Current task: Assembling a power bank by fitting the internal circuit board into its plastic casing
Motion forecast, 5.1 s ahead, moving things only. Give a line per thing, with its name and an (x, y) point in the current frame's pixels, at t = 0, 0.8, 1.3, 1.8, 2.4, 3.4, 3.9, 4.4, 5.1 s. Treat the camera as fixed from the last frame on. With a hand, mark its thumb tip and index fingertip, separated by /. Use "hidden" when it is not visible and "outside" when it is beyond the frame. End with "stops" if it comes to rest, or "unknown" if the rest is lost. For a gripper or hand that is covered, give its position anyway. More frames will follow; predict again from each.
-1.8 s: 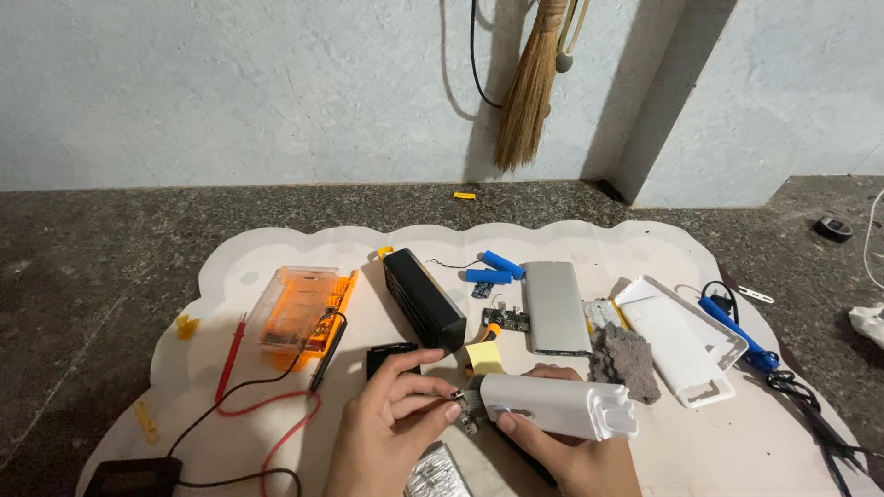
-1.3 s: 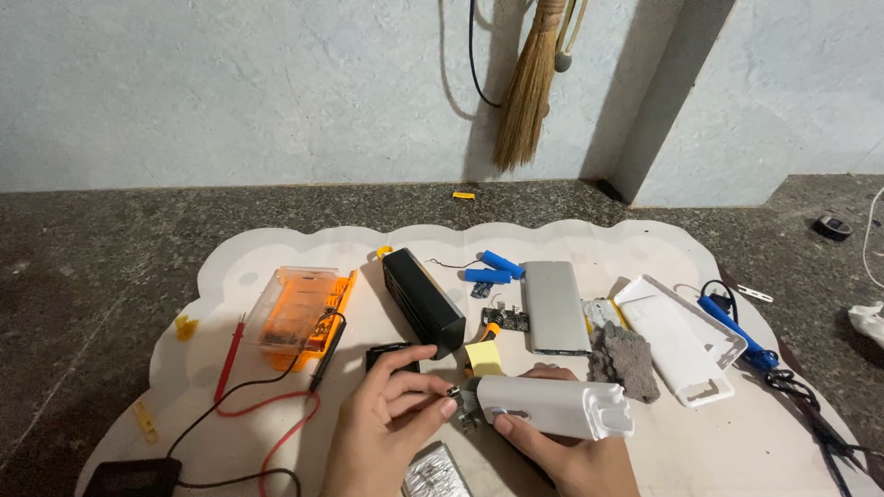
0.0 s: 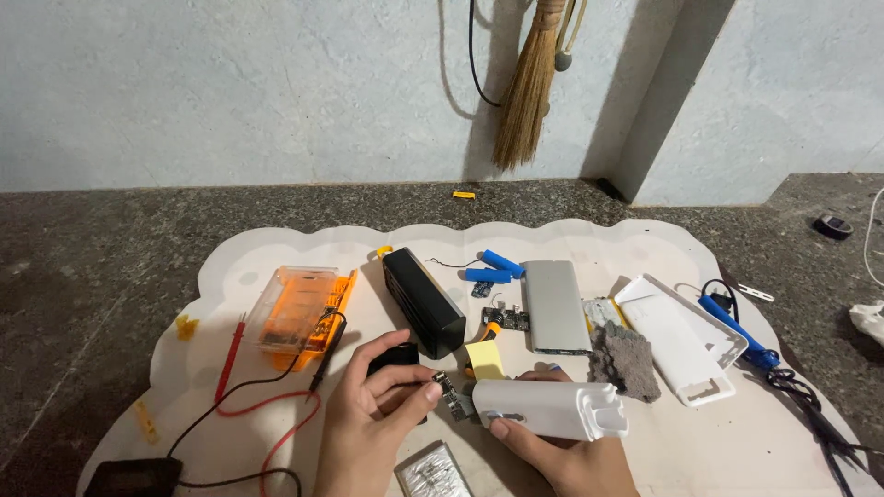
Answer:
white cleaning brush with gray bristles: (546, 407) (545, 405) (544, 408) (553, 397) (570, 393) (575, 396) (571, 399) (557, 405) (559, 407)
small narrow circuit board: (450, 396) (440, 388) (440, 383) (441, 377) (455, 383) (470, 393) (466, 396) (463, 408) (465, 418)
left hand: (435, 385)/(409, 336) (424, 380)/(396, 333) (421, 375)/(393, 334) (418, 376)/(406, 344) (430, 386)/(428, 366) (452, 409)/(450, 390) (445, 399)/(434, 385) (447, 401)/(444, 366) (454, 407)/(443, 364)
right hand: (494, 425)/(514, 389) (496, 424)/(519, 387) (495, 427)/(516, 388) (509, 412)/(515, 385) (520, 397)/(536, 369) (525, 400)/(549, 367) (523, 403)/(545, 372) (507, 420)/(536, 382) (510, 423)/(532, 380)

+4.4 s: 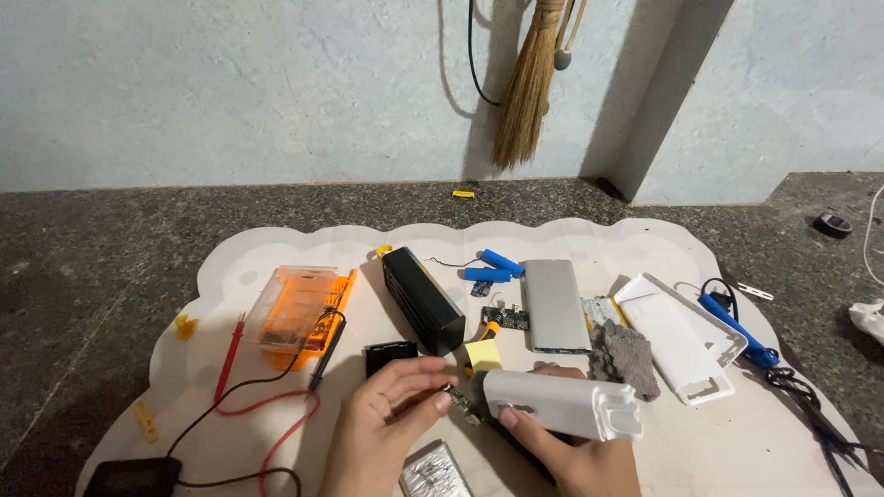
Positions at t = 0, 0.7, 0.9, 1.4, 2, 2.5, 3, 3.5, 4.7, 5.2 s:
left hand: (447, 400)/(444, 365) (454, 405)/(443, 363) (455, 408)/(445, 365) (458, 411)/(446, 371) (459, 413)/(447, 370) (460, 415)/(449, 369) (460, 418)/(449, 367) (460, 416)/(450, 364) (452, 401)/(429, 345) (445, 393)/(424, 352)

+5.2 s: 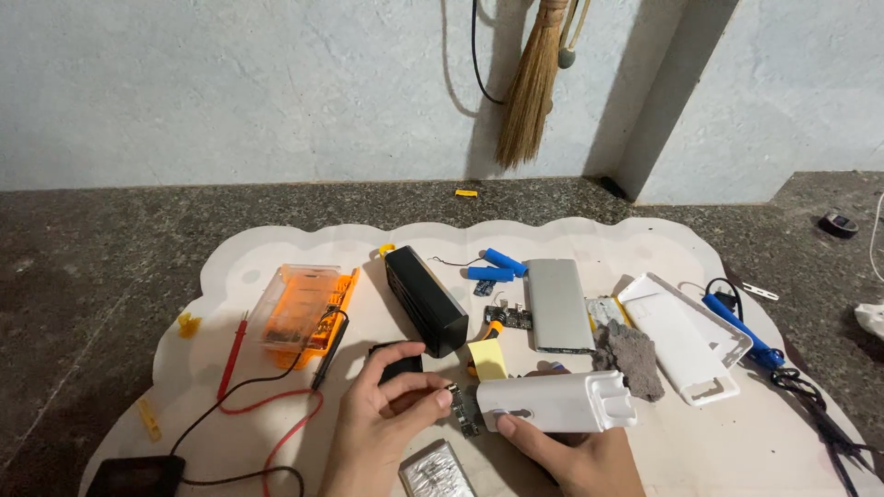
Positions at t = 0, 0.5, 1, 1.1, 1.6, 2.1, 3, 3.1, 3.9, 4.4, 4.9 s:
white cleaning brush with gray bristles: (550, 403) (548, 406) (556, 404) (570, 405) (553, 406) (546, 411) (541, 417) (540, 417) (564, 396) (545, 408) (550, 395)
small narrow circuit board: (461, 410) (456, 405) (444, 389) (444, 386) (465, 397) (464, 403) (461, 408) (462, 409) (460, 402) stops
left hand: (448, 393)/(427, 352) (441, 390)/(418, 354) (421, 378)/(397, 363) (420, 376)/(400, 360) (458, 401)/(447, 378) (464, 416)/(466, 393) (456, 415)/(458, 397) (456, 416)/(459, 399) (442, 390)/(446, 373) (445, 394)/(448, 375) (478, 447)/(465, 358)
right hand: (502, 422)/(523, 381) (500, 423)/(526, 383) (507, 424)/(536, 383) (517, 420)/(541, 381) (505, 419)/(524, 386) (499, 424)/(526, 388) (492, 434)/(501, 398) (490, 438)/(499, 401) (515, 413)/(539, 376) (503, 426)/(517, 386) (514, 416)/(532, 373)

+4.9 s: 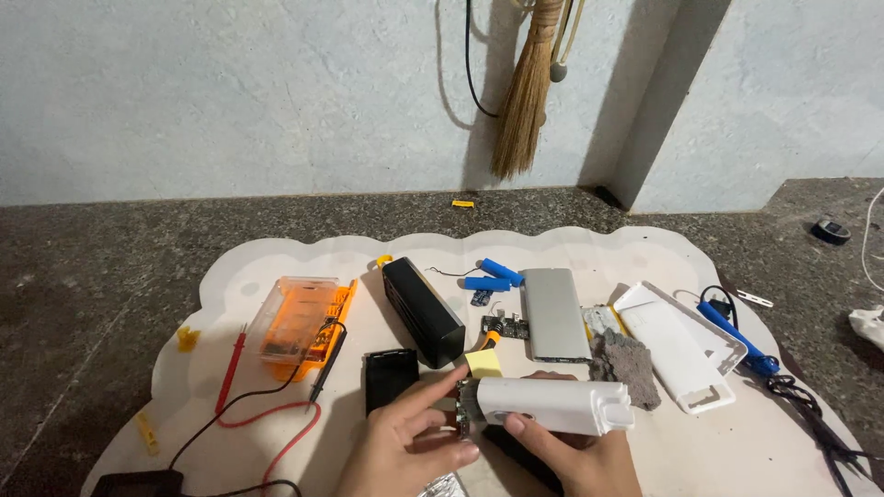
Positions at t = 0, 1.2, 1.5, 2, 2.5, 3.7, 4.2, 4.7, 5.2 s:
white cleaning brush with gray bristles: (547, 403) (530, 428) (530, 428) (530, 422) (537, 421) (555, 403) (550, 411) (571, 391) (554, 405)
small narrow circuit board: (463, 410) (454, 397) (454, 394) (449, 385) (463, 412) (466, 401) stops
left hand: (476, 456)/(463, 367) (457, 429)/(450, 408) (462, 427)/(451, 407) (455, 412)/(440, 394) (463, 421)/(453, 413) (450, 411)/(457, 397) (459, 420)/(457, 411) stops
right hand: (512, 424)/(528, 381) (485, 447)/(505, 401) (484, 446)/(505, 401) (490, 439)/(507, 403) (493, 434)/(518, 403) (515, 416)/(535, 387) (509, 427)/(538, 392) (531, 397)/(537, 379) (517, 416)/(540, 391)

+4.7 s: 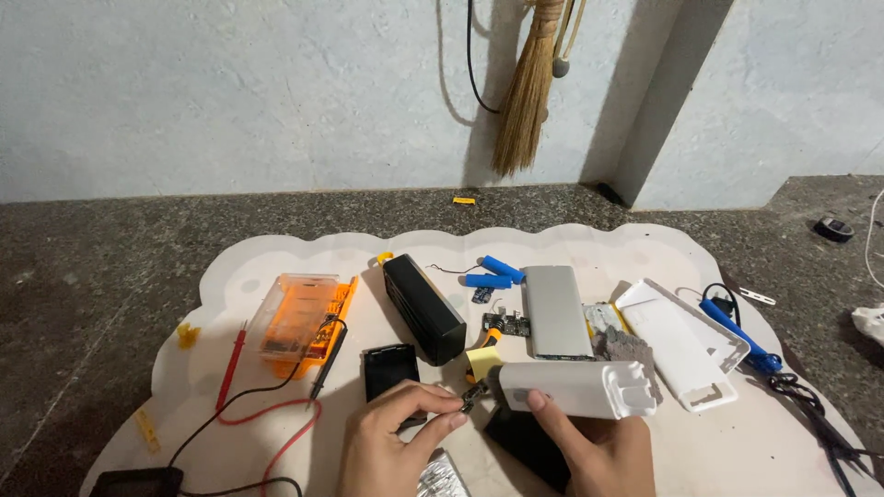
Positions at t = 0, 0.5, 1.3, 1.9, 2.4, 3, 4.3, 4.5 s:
white cleaning brush with gray bristles: (572, 389) (555, 403) (553, 395) (554, 398) (528, 424) (530, 421) (533, 417) (535, 415)
small narrow circuit board: (472, 396) (470, 401) (469, 402) (450, 427) (449, 430) (453, 426) stops
left hand: (462, 415)/(459, 410) (460, 413)/(458, 413) (454, 409)/(458, 406) (440, 400)/(447, 385) (444, 400)/(451, 385) (445, 404)/(457, 388) (444, 400)/(454, 387) (440, 400)/(451, 384)
right hand: (531, 396)/(537, 377) (518, 414)/(540, 389) (518, 411)/(521, 396) (520, 413)/(525, 402) (492, 448)/(509, 405) (496, 446)/(502, 403) (500, 439)/(520, 401) (503, 438)/(520, 401)

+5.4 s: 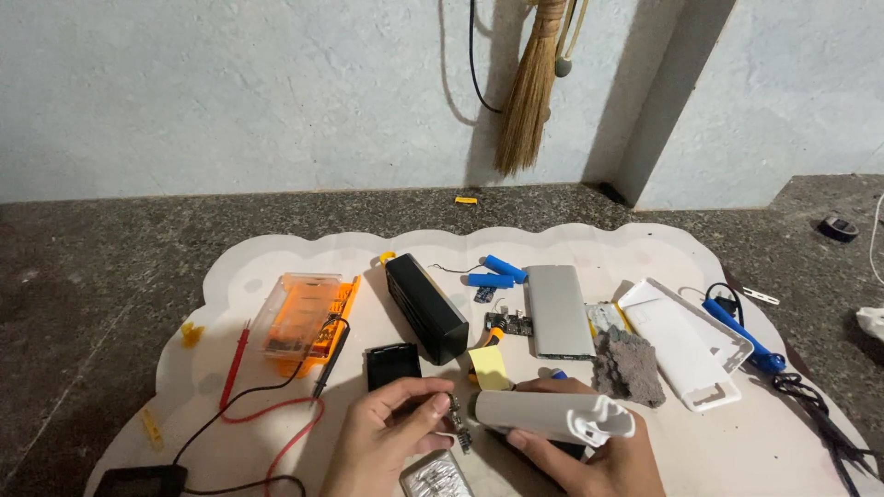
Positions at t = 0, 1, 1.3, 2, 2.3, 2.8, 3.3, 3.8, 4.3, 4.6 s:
left hand: (442, 401)/(448, 388) (445, 402)/(448, 394) (444, 399)/(448, 390) (458, 413)/(463, 397) (455, 410)/(460, 397) (455, 409)/(461, 396) (458, 408)/(462, 398) (455, 406)/(460, 396) (452, 404)/(459, 388) (456, 404)/(468, 391)
right hand: (514, 438)/(528, 391) (509, 441)/(520, 396) (504, 448)/(513, 402) (514, 422)/(522, 395) (501, 435)/(521, 396) (505, 436)/(523, 397) (499, 428)/(507, 411) (501, 439)/(510, 408) (498, 439)/(507, 410) (494, 448)/(501, 404)

